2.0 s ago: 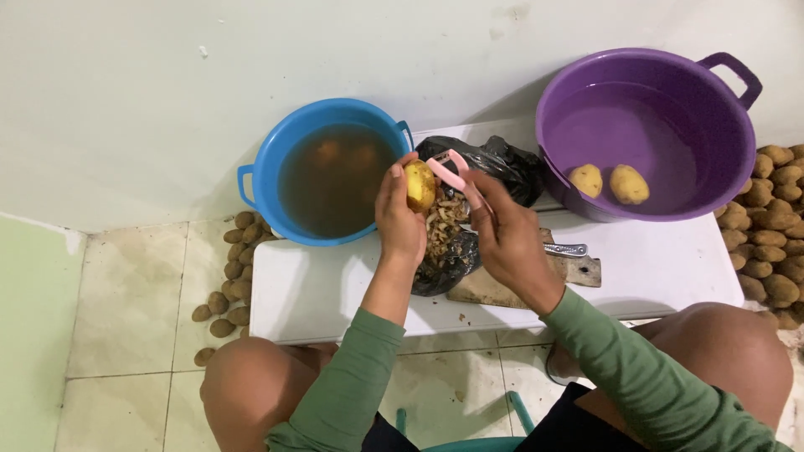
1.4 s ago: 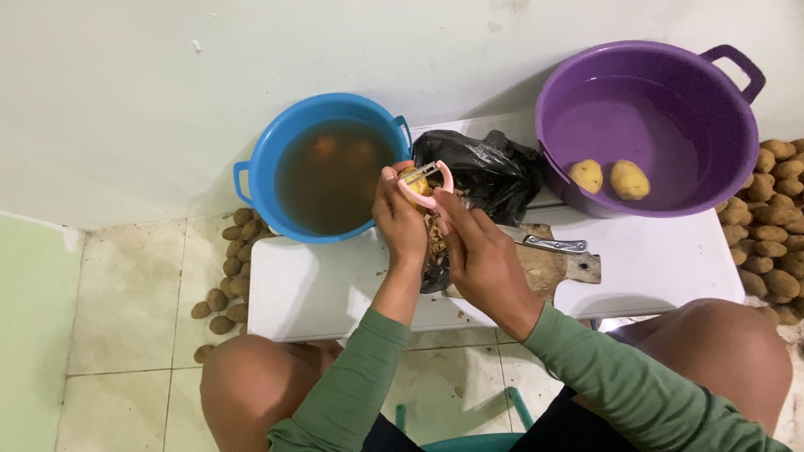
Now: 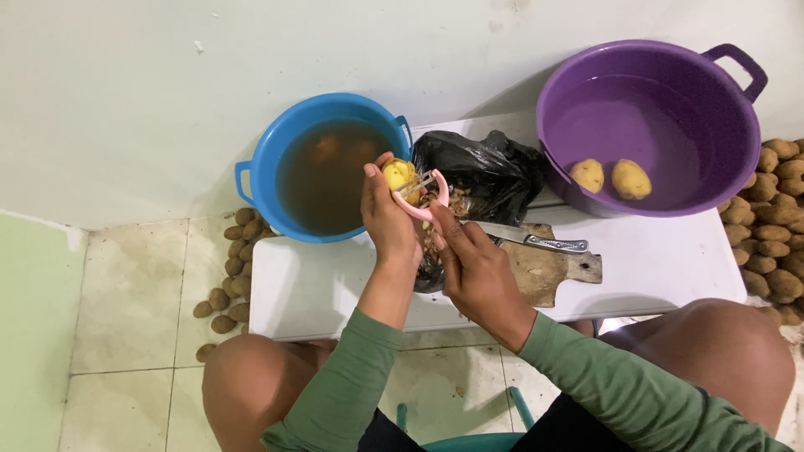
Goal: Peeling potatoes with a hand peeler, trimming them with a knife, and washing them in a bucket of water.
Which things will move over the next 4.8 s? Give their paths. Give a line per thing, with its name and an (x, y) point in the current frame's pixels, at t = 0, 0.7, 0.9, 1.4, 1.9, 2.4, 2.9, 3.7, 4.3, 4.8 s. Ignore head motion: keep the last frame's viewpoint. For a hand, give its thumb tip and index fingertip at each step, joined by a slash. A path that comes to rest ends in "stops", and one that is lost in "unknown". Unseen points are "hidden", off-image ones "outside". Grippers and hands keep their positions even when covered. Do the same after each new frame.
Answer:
partly peeled yellow potato: (402, 180) (397, 177) (395, 178) (397, 177) (373, 175) (394, 182) (407, 184) (425, 183) (405, 178) (395, 177)
pink Y-shaped hand peeler: (433, 212) (432, 215) (433, 218) (432, 220) (441, 216) (473, 190) (469, 179) (449, 195) (438, 207) (432, 215)
left hand: (365, 167)/(390, 157) (362, 168)/(382, 153) (362, 170)/(381, 155) (360, 168)/(383, 154) (374, 146)/(367, 145) (377, 157)/(393, 154) (386, 163)/(407, 154) (397, 169)/(422, 158) (373, 163)/(401, 151) (359, 167)/(387, 151)
right hand: (443, 241)/(433, 203) (443, 243)/(434, 206) (443, 245)/(434, 208) (445, 246)/(437, 208) (452, 242)/(438, 211) (484, 208)/(478, 187) (484, 201)/(483, 169) (463, 220)/(451, 186) (452, 237)/(439, 202) (449, 243)/(436, 208)

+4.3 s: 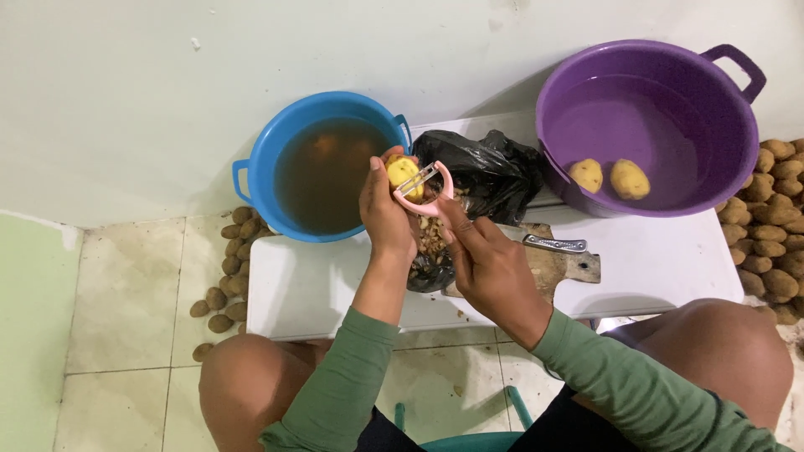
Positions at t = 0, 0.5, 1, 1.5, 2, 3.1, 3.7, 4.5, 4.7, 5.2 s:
partly peeled yellow potato: (404, 177) (394, 176) (389, 175) (362, 172) (391, 180) (413, 190) (406, 185) (390, 179) stops
pink Y-shaped hand peeler: (437, 206) (432, 214) (429, 218) (436, 214) (457, 198) (442, 192) (437, 202) (428, 217) stops
left hand: (371, 162)/(400, 150) (358, 166)/(386, 150) (349, 166)/(380, 149) (305, 164)/(345, 140) (419, 162)/(402, 159) (388, 165)/(414, 162) (379, 166)/(412, 167) (358, 159)/(390, 159) (354, 160)/(390, 157) (342, 160)/(385, 154)
right hand: (451, 236)/(439, 201) (448, 242)/(436, 207) (441, 247)/(430, 211) (450, 242)/(442, 209) (470, 215)/(464, 198) (458, 213)/(444, 186) (452, 232)/(440, 194) (444, 249)/(432, 210) stops

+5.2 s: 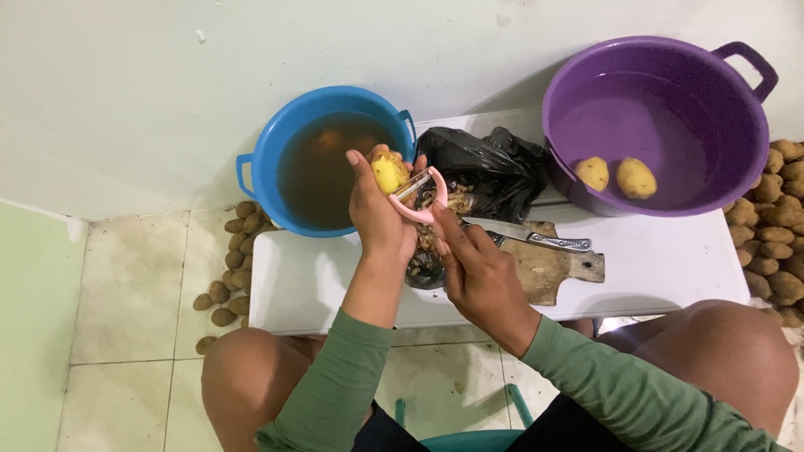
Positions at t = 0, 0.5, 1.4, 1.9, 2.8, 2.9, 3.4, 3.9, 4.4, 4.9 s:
partly peeled yellow potato: (389, 173) (414, 169) (404, 167) (376, 164) (393, 172) (401, 172) (409, 170) stops
pink Y-shaped hand peeler: (431, 215) (449, 197) (444, 203) (432, 224) (481, 174) (464, 181) (451, 192) stops
left hand: (345, 155)/(388, 149) (387, 153)/(418, 152) (375, 157)/(398, 147) (344, 150)/(370, 143) (368, 153)/(395, 146) (375, 154)/(401, 148) stops
right hand: (445, 245)/(436, 205) (464, 227)/(451, 192) (456, 232)/(448, 195) (446, 252)/(434, 220) (490, 197)/(485, 169) (480, 202)/(472, 173) (473, 212)/(461, 182) (468, 220)/(459, 189) (474, 220)/(464, 189) (475, 218)/(465, 186)

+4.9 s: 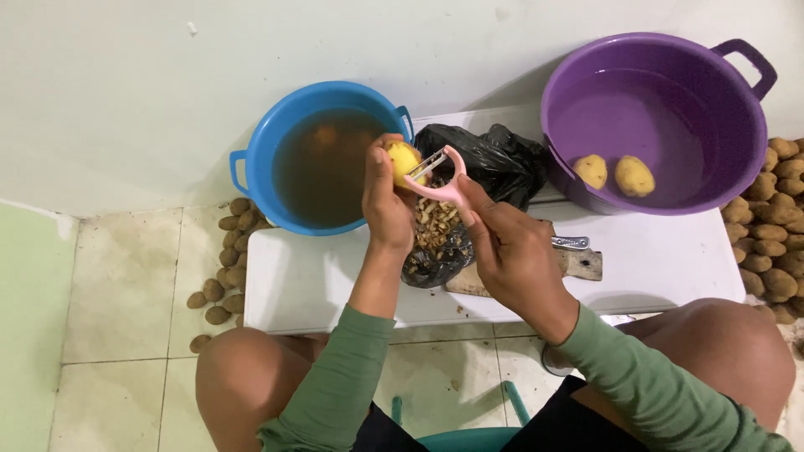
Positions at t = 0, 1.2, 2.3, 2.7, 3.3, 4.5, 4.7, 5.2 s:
partly peeled yellow potato: (406, 164) (417, 177) (414, 181) (411, 178) (406, 172) (378, 165) (373, 163) (389, 172)
pink Y-shaped hand peeler: (452, 191) (474, 177) (446, 198) (443, 200) (441, 202) (430, 226) (440, 210) (470, 183)
left hand: (372, 154)/(398, 141) (406, 155)/(424, 158) (385, 156)/(418, 159) (385, 155)/(416, 157) (377, 148)/(408, 153) (334, 140)/(373, 138) (326, 139)/(367, 133) (376, 141)/(384, 147)
right hand: (474, 215)/(463, 183) (480, 206)/(482, 162) (454, 228)/(449, 188) (451, 232)/(448, 191) (450, 235)/(447, 192) (439, 257)/(435, 217) (450, 244)/(448, 206) (477, 208)/(480, 168)

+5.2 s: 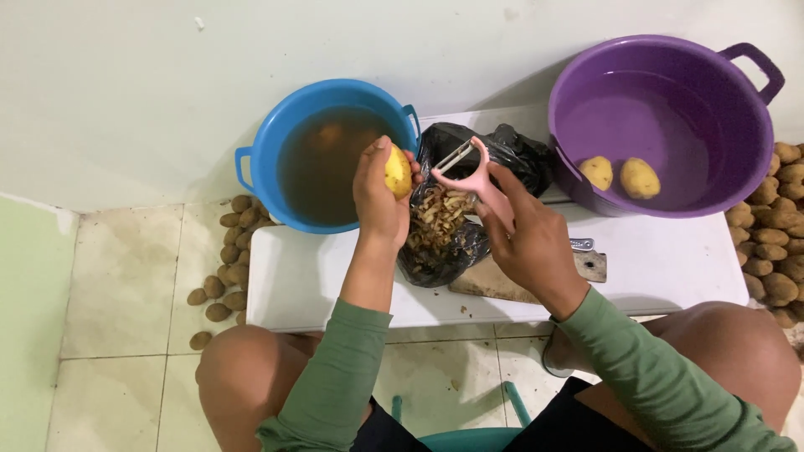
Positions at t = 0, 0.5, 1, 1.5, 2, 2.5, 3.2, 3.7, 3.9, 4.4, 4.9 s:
partly peeled yellow potato: (397, 171) (413, 169) (415, 169) (407, 167) (376, 162) (430, 170) (432, 182) (406, 168) (390, 170) (408, 174) (401, 177)
pink Y-shaped hand peeler: (479, 183) (461, 193) (451, 203) (446, 208) (467, 193) (476, 183) (461, 194) (454, 201) (475, 191) (474, 186) (476, 198)
left hand: (385, 139)/(392, 145) (394, 151)/(417, 141) (392, 144)/(418, 142) (379, 141)/(408, 139) (348, 136)/(373, 129) (412, 152)/(436, 136) (408, 147)/(449, 154) (376, 140)/(413, 143) (371, 138)/(394, 143) (401, 148)/(414, 142) (391, 145)/(406, 148)
right hand: (485, 209)/(489, 168) (464, 218)/(459, 181) (461, 234)/(454, 200) (456, 241)/(449, 202) (475, 228)/(470, 191) (486, 204)/(482, 167) (473, 224)/(469, 185) (466, 231)/(461, 192) (486, 220)/(475, 197) (487, 206)/(483, 177) (484, 217)/(485, 214)

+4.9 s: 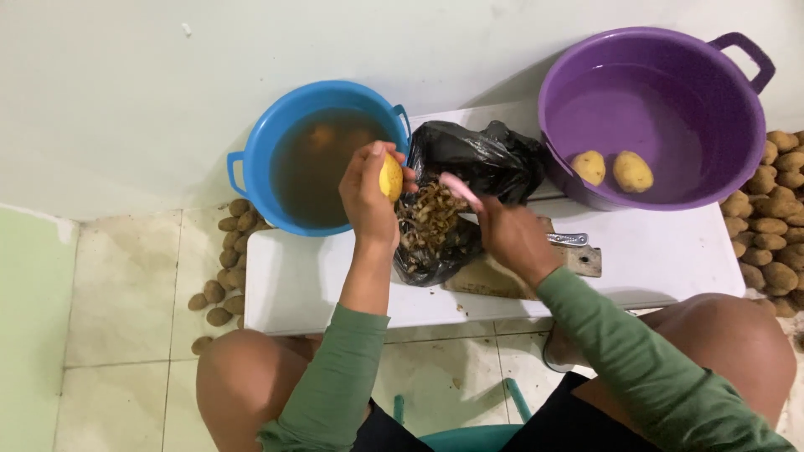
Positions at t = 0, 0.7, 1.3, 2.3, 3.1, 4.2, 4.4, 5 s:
partly peeled yellow potato: (389, 177) (413, 183) (413, 177) (405, 173) (399, 172) (414, 171) (410, 175) (405, 174)
pink Y-shaped hand peeler: (467, 196) (442, 185) (437, 192) (434, 199) (431, 203) (442, 197) (436, 201) (432, 203)
left hand: (378, 146)/(394, 148) (389, 154)/(421, 152) (381, 154)/(421, 153) (373, 149)/(413, 149) (366, 145)/(405, 145) (384, 144)/(424, 154) (382, 148)/(419, 160) (378, 149)/(414, 158)
right hand: (476, 214)/(477, 211) (458, 212)/(446, 176) (447, 227)/(435, 188) (442, 234)/(429, 197) (441, 238)/(428, 199) (449, 229)/(438, 191) (445, 235)/(432, 196) (441, 240)/(429, 199)

